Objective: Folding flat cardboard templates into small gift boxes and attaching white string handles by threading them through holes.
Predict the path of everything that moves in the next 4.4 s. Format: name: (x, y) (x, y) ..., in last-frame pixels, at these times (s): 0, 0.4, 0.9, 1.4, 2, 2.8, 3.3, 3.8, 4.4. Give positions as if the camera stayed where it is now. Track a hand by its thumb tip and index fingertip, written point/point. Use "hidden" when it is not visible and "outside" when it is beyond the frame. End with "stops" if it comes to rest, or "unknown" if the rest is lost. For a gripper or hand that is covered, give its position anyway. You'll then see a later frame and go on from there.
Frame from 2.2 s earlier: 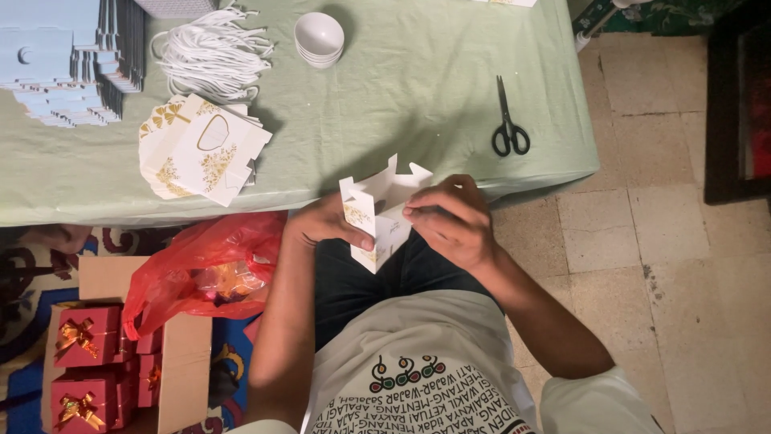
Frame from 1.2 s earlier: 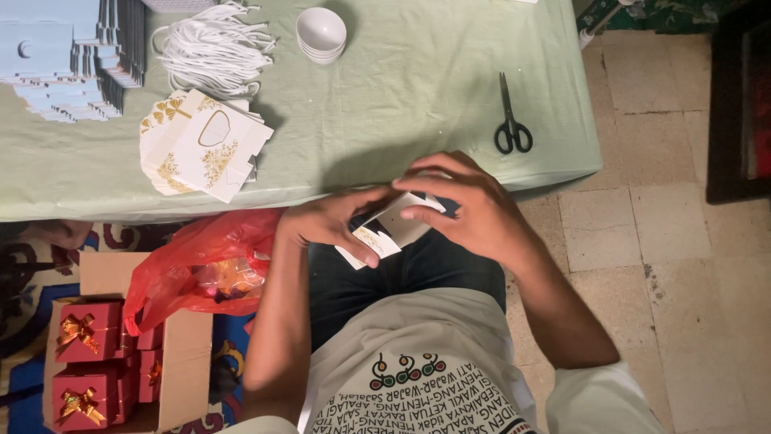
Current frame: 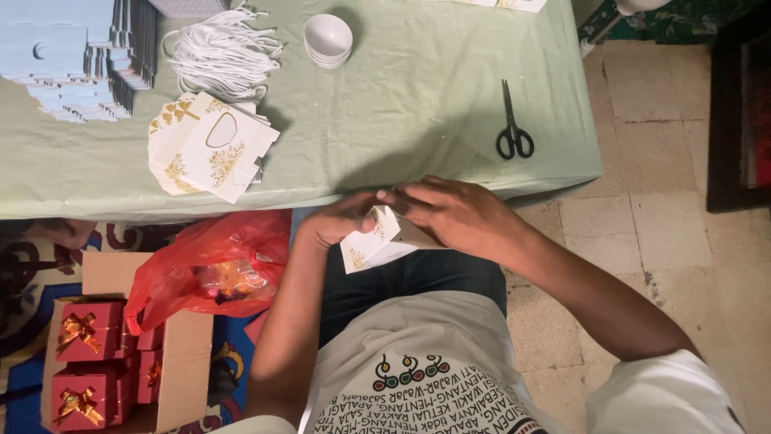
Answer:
white and gold cardboard gift box: (383, 239) (387, 244) (391, 245) (393, 262) (406, 192) (408, 154) (404, 150) stops
left hand: (380, 222)/(406, 198) (362, 247)/(405, 219) (356, 241)/(427, 205) (379, 245)/(418, 204) (394, 174)/(399, 134) (391, 145)/(397, 127) (391, 137)/(393, 120) (406, 124)/(397, 111) (385, 131)/(391, 115)
right hand: (410, 215)/(392, 202) (389, 223)/(372, 215) (389, 234)/(375, 226) (381, 259)/(370, 245) (407, 182)/(400, 156) (419, 146)/(410, 134) (413, 155)/(407, 129) (409, 155)/(410, 145) (414, 135)/(404, 116)

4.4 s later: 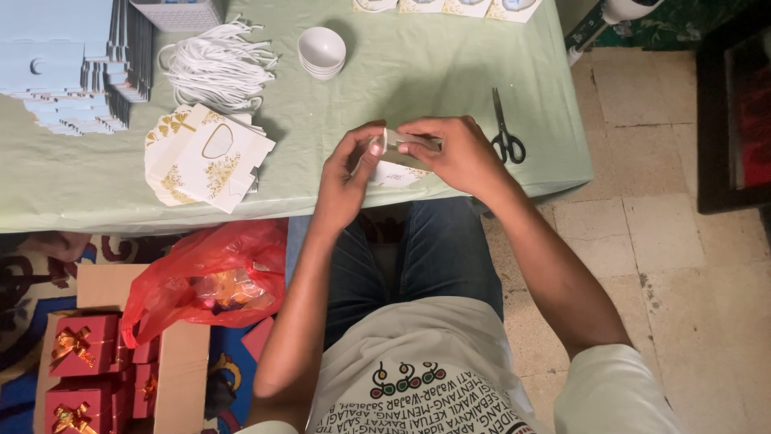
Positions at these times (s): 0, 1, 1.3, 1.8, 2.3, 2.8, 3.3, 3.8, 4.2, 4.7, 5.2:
white and gold cardboard gift box: (395, 159) (379, 169) (376, 169) (379, 168) (382, 169) (377, 166) (381, 166) (378, 164) (381, 160) (386, 163) (385, 166)
left hand: (379, 143)/(385, 127) (362, 158)/(363, 140) (347, 158)/(350, 139) (364, 168)/(363, 150) (364, 174)/(367, 161) (361, 174)/(364, 166) (379, 181)/(369, 135) (377, 166)/(371, 126) (368, 154)/(356, 120) (389, 165)/(390, 141) (393, 157)/(400, 144)
right hand: (408, 146)/(398, 127) (390, 153)/(373, 146) (401, 158)/(363, 154) (404, 154)/(379, 155) (407, 161)/(369, 156) (384, 155)/(367, 151) (385, 156)/(377, 148) (383, 159)/(374, 149) (388, 155)/(412, 123) (396, 160)/(409, 148) (402, 160)/(404, 146)

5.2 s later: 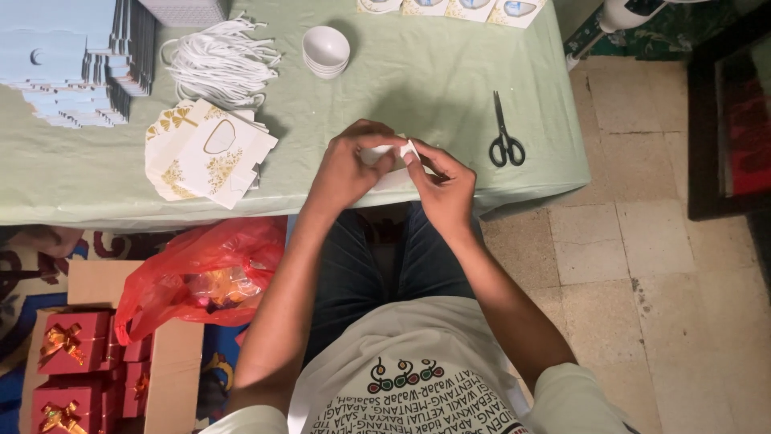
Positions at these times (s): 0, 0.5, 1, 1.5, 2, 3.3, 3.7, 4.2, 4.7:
left hand: (399, 154)/(406, 141) (392, 155)/(408, 144) (391, 161)/(391, 139) (389, 161)/(387, 134) (393, 160)/(384, 145) (369, 152)/(371, 132) (375, 162)/(381, 173) (399, 194)/(378, 137) (393, 184)/(378, 143)
right hand: (408, 157)/(411, 143) (408, 154)/(418, 139) (406, 168)/(397, 154) (407, 167)/(396, 158) (408, 169)/(397, 160) (400, 163)/(408, 169) (400, 165)/(403, 174) (411, 161)/(416, 167) (387, 176)/(384, 157)

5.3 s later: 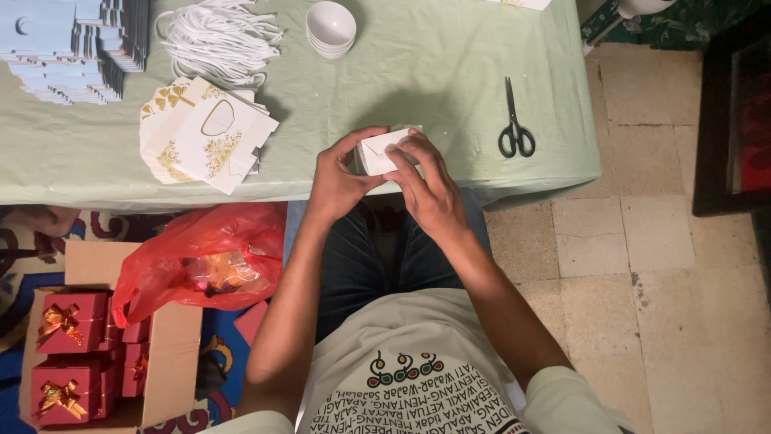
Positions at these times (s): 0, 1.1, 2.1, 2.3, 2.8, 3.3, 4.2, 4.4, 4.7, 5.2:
right hand: (385, 169)/(386, 146) (409, 167)/(419, 148) (390, 175)/(402, 148) (391, 175)/(404, 148) (395, 171)/(408, 149) (398, 171)/(415, 149) (401, 175)/(403, 156) (402, 172)/(408, 150) (399, 176)/(398, 157) (397, 177)/(406, 164)

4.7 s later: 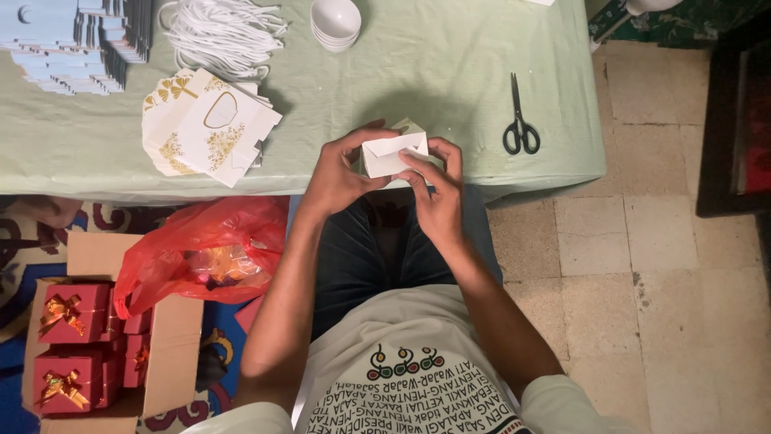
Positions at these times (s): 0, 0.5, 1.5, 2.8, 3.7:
white and gold cardboard gift box: (395, 153) (394, 155) (385, 139) (403, 183) (432, 202)
left hand: (398, 176)/(396, 135) (397, 177)/(394, 135) (375, 135)/(358, 109) (393, 167)/(396, 143) (446, 213)/(433, 197)
right hand: (402, 171)/(402, 152) (400, 172)/(410, 159) (432, 166)/(430, 164) (385, 207)/(401, 171) (463, 203)/(424, 178)

